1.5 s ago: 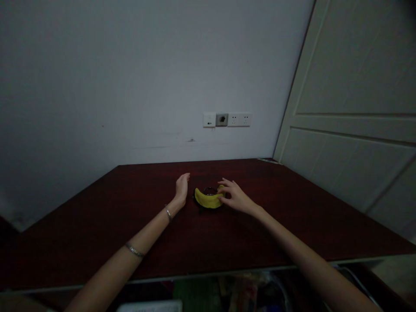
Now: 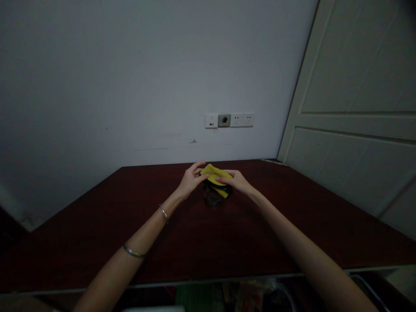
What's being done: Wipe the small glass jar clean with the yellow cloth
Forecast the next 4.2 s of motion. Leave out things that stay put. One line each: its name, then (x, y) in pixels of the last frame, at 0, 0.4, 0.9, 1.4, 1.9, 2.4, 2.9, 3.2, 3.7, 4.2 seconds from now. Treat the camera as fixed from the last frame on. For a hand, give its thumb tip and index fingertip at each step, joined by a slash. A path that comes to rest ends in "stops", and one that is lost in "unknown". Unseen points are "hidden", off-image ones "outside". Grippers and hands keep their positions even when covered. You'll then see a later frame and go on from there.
yellow cloth with black backing: (217, 179) (215, 184) (211, 194) (215, 189) (213, 197) (211, 196) (214, 187) (214, 186) (213, 189) (213, 193)
left hand: (209, 175)/(207, 164) (214, 204)/(210, 181) (217, 208)/(212, 185) (216, 209)/(212, 191) stops
right hand: (217, 178)/(214, 174) (224, 186)/(216, 181) (223, 200)/(207, 199) (219, 200)/(211, 201) (218, 203)/(213, 200) (212, 195)/(213, 197) (220, 186)/(213, 188) (222, 188)/(208, 184) (218, 201)/(213, 204) (218, 202)/(212, 201)

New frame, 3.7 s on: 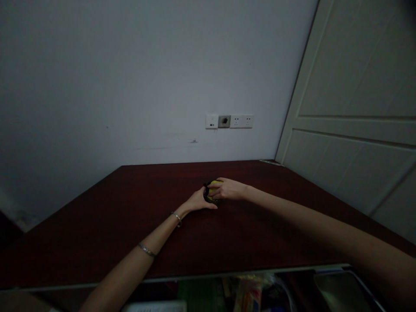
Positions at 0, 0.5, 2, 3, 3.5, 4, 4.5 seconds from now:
yellow cloth with black backing: (214, 187) (214, 192) (226, 175) (196, 175) (198, 180) (205, 179) (206, 185)
left hand: (216, 208)/(212, 187) (216, 207)/(211, 191) (212, 197)/(203, 180) (191, 173)/(189, 170) (194, 182)/(198, 176) (206, 198)/(216, 200) (207, 197)/(210, 200)
right hand: (219, 200)/(214, 202) (219, 200)/(213, 199) (230, 174)/(228, 171) (218, 185)/(221, 170) (211, 208)/(214, 181) (209, 207)/(211, 184) (209, 207)/(211, 188)

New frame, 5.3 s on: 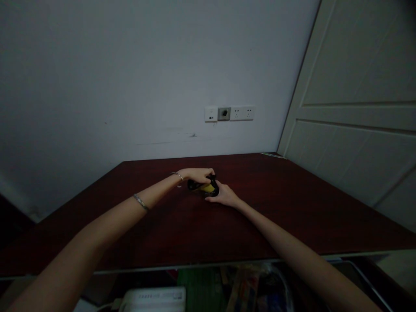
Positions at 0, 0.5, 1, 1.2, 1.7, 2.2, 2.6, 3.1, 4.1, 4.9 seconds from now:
yellow cloth with black backing: (206, 186) (207, 184) (206, 179) (206, 179) (205, 181) (204, 178) (204, 178) (211, 189) (213, 165) (209, 180)
left hand: (208, 181)/(214, 177) (200, 190)/(209, 193) (199, 188)/(208, 196) (200, 189)/(209, 194) (199, 196)/(211, 189) (200, 192)/(210, 188) (201, 190)/(212, 187) (207, 192)/(216, 183) (206, 165)/(206, 146) (210, 198)/(206, 172)
right hand: (207, 200)/(210, 184) (207, 200)/(209, 183) (207, 200)/(211, 181) (207, 199)/(211, 181) (207, 199)/(212, 181) (206, 198)/(212, 181) (206, 199)/(212, 182) (206, 198)/(212, 182) (217, 172)/(213, 168) (215, 183)/(208, 181)

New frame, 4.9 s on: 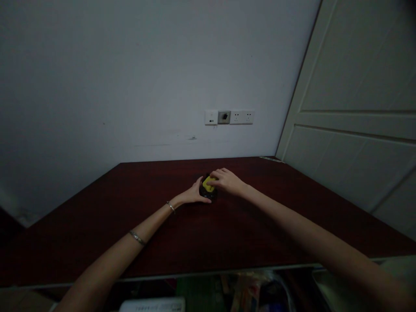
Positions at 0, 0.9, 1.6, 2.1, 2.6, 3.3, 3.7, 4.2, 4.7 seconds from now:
yellow cloth with black backing: (209, 184) (206, 188) (211, 191) (223, 179) (223, 178) (204, 187) (207, 186) (214, 189) (213, 177)
left hand: (210, 202)/(205, 175) (212, 203)/(210, 178) (212, 202)/(208, 178) (211, 204)/(206, 176) (211, 203)/(201, 177) (212, 203)/(210, 190) (212, 203)/(210, 187) (212, 203)/(206, 187) (212, 203)/(206, 187)
right hand: (215, 187)/(208, 185) (212, 193)/(212, 196) (202, 185)/(202, 185) (224, 181)/(218, 176) (219, 175)/(221, 170) (207, 190)/(198, 186) (207, 191)/(201, 184) (215, 192)/(209, 187) (212, 181)/(208, 177)

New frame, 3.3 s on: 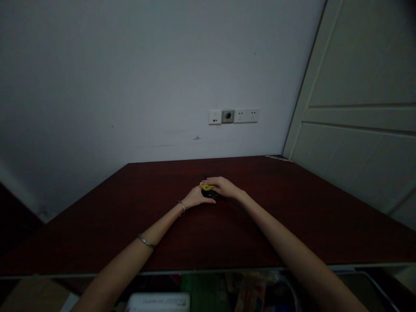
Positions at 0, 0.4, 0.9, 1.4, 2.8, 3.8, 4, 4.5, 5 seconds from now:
yellow cloth with black backing: (207, 186) (210, 185) (217, 188) (216, 176) (213, 190) (227, 184) (220, 186) (199, 170) (207, 185)
left hand: (215, 202)/(213, 189) (216, 202)/(214, 186) (215, 202)/(210, 186) (215, 201)/(210, 186) (215, 200)/(211, 188) (209, 186)/(202, 171) (213, 187)/(210, 172) (199, 171)/(202, 166) (203, 189)/(212, 185)
right hand: (210, 189)/(201, 185) (210, 189)/(205, 183) (218, 191)/(213, 186) (216, 180)/(211, 176) (216, 193)/(215, 193) (229, 174)/(228, 173) (222, 178)/(221, 175) (213, 195)/(218, 175) (209, 201)/(218, 177)

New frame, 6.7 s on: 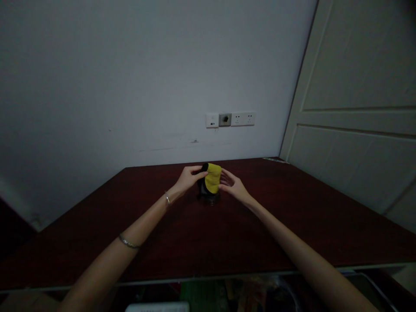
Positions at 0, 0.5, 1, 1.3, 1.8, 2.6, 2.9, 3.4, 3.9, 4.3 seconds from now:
yellow cloth with black backing: (211, 178) (226, 173) (216, 192) (214, 195) (211, 193) (208, 187) (217, 188) (220, 194) (224, 192) (228, 185)
left hand: (209, 174)/(211, 169) (210, 199)/(202, 177) (214, 205)/(210, 186) (214, 205)/(211, 189) (209, 197)/(211, 192) (216, 205)/(211, 190) (216, 205)/(211, 189) (215, 204)/(211, 190) (217, 204)/(209, 184) (208, 195)/(205, 176)
right hand: (217, 188)/(218, 169) (226, 177)/(221, 169) (222, 192)/(210, 190) (219, 199)/(213, 192) (210, 202)/(206, 196) (218, 188)/(205, 186) (225, 191)/(213, 187) (221, 202)/(218, 194) (225, 189)/(219, 183) (228, 181)/(226, 173)

